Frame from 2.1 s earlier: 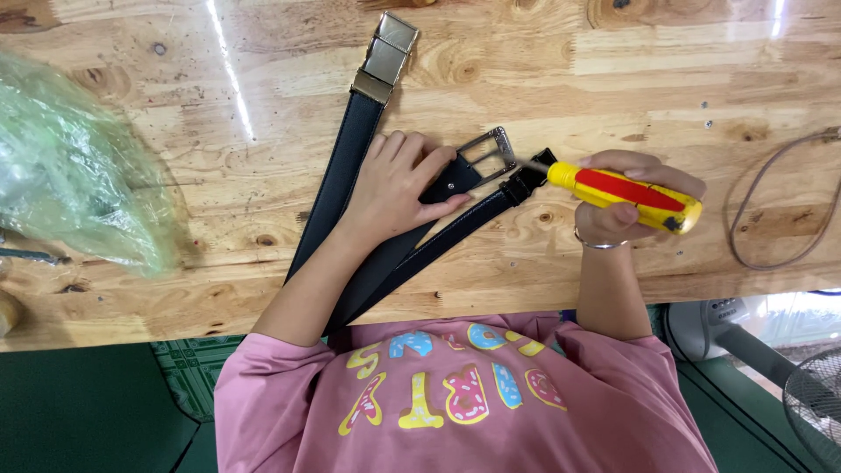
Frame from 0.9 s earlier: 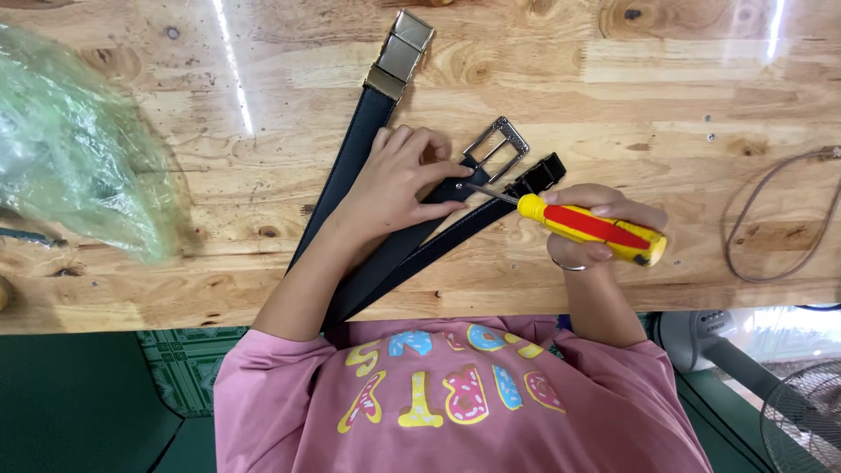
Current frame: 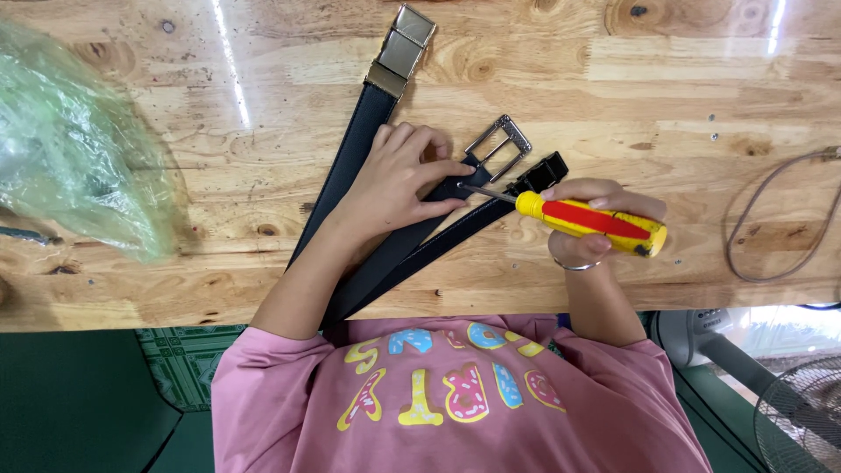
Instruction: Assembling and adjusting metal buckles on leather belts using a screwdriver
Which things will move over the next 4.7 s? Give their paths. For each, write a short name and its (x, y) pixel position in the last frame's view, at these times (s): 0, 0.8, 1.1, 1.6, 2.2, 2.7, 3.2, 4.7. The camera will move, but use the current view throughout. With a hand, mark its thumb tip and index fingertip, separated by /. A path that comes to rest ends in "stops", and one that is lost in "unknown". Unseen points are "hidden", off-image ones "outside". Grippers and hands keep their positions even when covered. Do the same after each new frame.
yellow and red screwdriver: (576, 218) (504, 205) (486, 217) (505, 208) (508, 179) (508, 199) (517, 206) (678, 123)
right hand: (607, 248)/(614, 205) (514, 244)/(501, 229) (486, 254)/(482, 211) (468, 192)/(500, 194) (516, 159)/(536, 152) (559, 229)/(511, 174) (529, 228)/(530, 188) (767, 85)/(749, 65)

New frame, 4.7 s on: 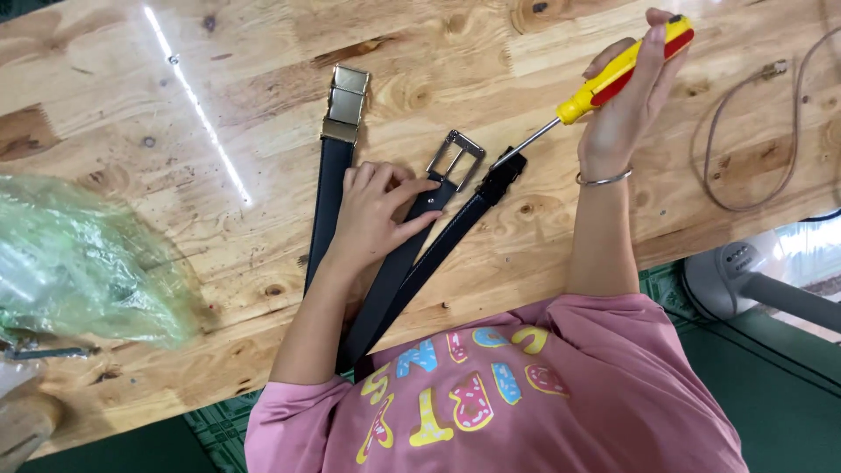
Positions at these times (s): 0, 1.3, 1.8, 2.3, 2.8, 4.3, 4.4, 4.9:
yellow and red screwdriver: (602, 87) (593, 96) (584, 97) (604, 93) (595, 94) (599, 94) stops
black belt with silver pin buckle: (406, 250) (406, 241) (411, 236) stops
left hand: (440, 213)/(435, 184) (498, 216)/(481, 191) (505, 205)/(481, 190) (503, 204)/(481, 184) (505, 203)/(481, 185) (508, 201)/(500, 178) (508, 200)/(499, 180) (506, 200)/(497, 183)
right hand: (661, 33)/(643, 21) (632, 46)/(649, 21) (635, 42)/(624, 29) (660, 40)/(653, 24) (648, 42)/(643, 24) (638, 44)/(648, 28) (624, 47)/(656, 32) (621, 54)/(653, 35)

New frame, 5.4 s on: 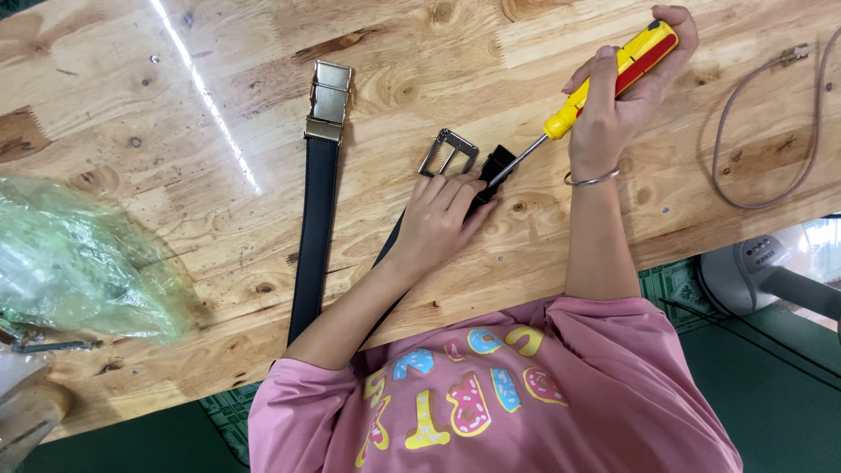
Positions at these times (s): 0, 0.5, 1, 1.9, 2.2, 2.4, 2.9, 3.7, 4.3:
yellow and red screwdriver: (589, 93) (586, 93) (612, 89) (612, 90) (627, 89) (631, 87) (625, 87) (634, 86) (637, 84)
left hand: (495, 202)/(482, 186) (495, 206)/(472, 203) (496, 204)/(481, 191) (497, 201)/(487, 188) (503, 218)/(488, 198) (500, 217)/(489, 198) (492, 216)/(487, 197) (481, 216)/(490, 193) (479, 217)/(489, 192)
right hand: (612, 46)/(646, 24) (606, 48)/(642, 23) (637, 43)/(680, 14) (637, 44)/(696, 17) (655, 40)/(706, 16) (662, 42)/(702, 19) (655, 40)/(698, 15) (668, 37)/(701, 15) (673, 38)/(700, 18)

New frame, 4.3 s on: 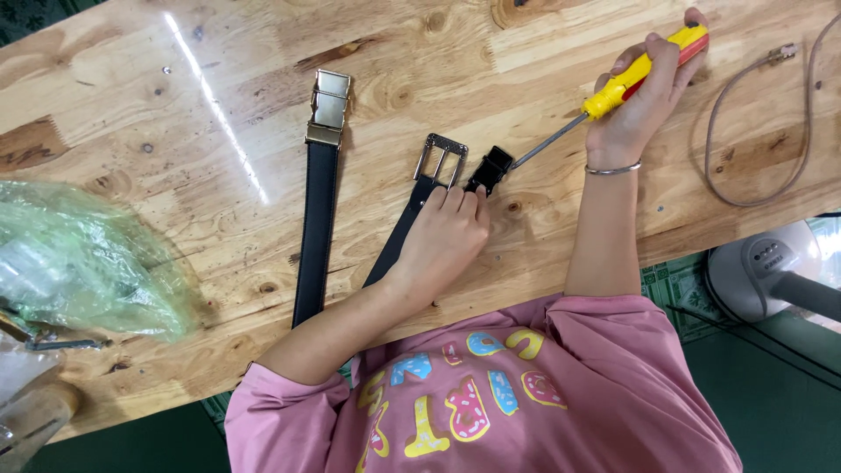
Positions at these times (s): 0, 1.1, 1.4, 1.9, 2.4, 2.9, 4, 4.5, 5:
yellow and red screwdriver: (622, 85) (596, 93) (557, 103) (543, 112) (522, 78) (535, 48) (522, 48) (457, 72) (447, 74)
black belt with silver pin buckle: (401, 239) (396, 247) (398, 248) (383, 247) (380, 255) (380, 255) (382, 247) (385, 239) (386, 239)
narrow black belt with black buckle: (436, 248) (431, 246) (412, 239) stops
left hand: (472, 216)/(482, 193) (447, 251)/(414, 209) (441, 248)/(414, 208) (428, 237)/(403, 198) (613, 428)/(630, 419) (609, 411)/(612, 383) (418, 139)/(422, 122) (420, 135)/(420, 119) (407, 129)/(418, 111)
right hand: (653, 40)/(678, 22) (620, 41)/(641, 22) (539, 47)/(539, 21) (516, 69)/(521, 40) (473, 29)/(460, 15) outside/(519, 13) outside/(503, 5) (453, 6)/(465, 1) (442, 11)/(460, 4)

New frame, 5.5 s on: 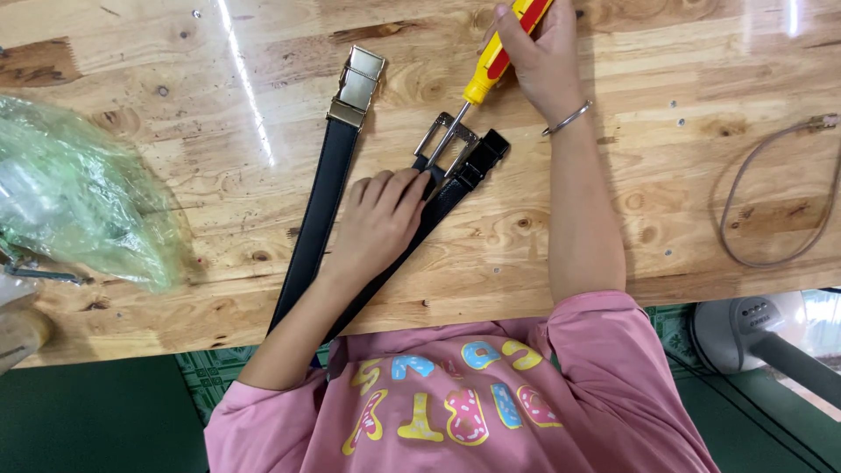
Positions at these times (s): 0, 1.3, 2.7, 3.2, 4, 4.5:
yellow and red screwdriver: (489, 72) (540, 47) (537, 38) (523, 47) (562, 26) (564, 28)
black belt with silver pin buckle: (386, 226) (393, 222) (386, 220) (387, 233) (367, 213) (362, 215)
narrow black belt with black buckle: (417, 233) (417, 233) (417, 233) (417, 233) (394, 212) (389, 207)
left hand: (421, 201)/(426, 175) (419, 215)/(430, 174) (427, 210)/(433, 179) (434, 217)/(436, 174) (427, 190)/(403, 152) (416, 184)/(386, 147)
right hand: (496, 6)/(514, 5) outside outside outside outside outside

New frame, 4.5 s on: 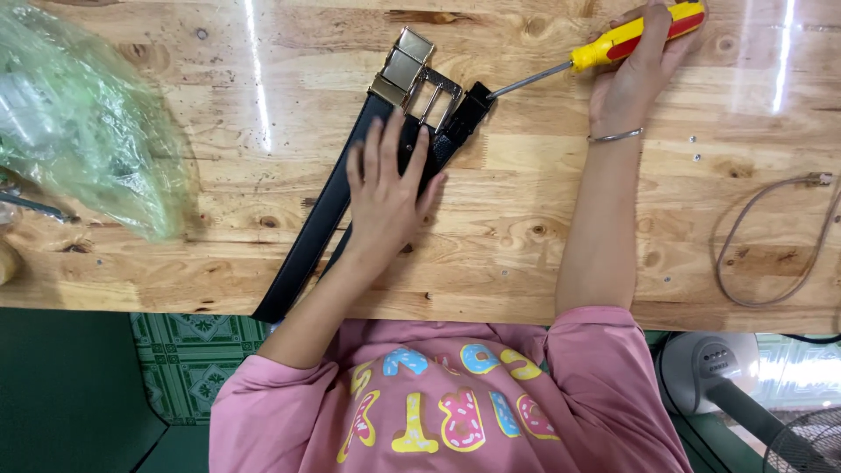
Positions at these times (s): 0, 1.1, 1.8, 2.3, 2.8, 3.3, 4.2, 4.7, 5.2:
yellow and red screwdriver: (610, 47) (606, 50) (612, 42) (613, 42) (600, 30) (605, 36) (616, 49) (610, 49) (609, 49)
left hand: (447, 171)/(424, 129) (408, 196)/(382, 162) (411, 180)/(391, 154) (413, 172)/(395, 144) (409, 170)/(398, 145) (426, 133)/(388, 75) (455, 118)/(448, 63) (459, 111)/(441, 49) (457, 93)/(403, 17)
right hand: (653, 5)/(664, 12) outside outside (652, 0)/(665, 8) outside unknown

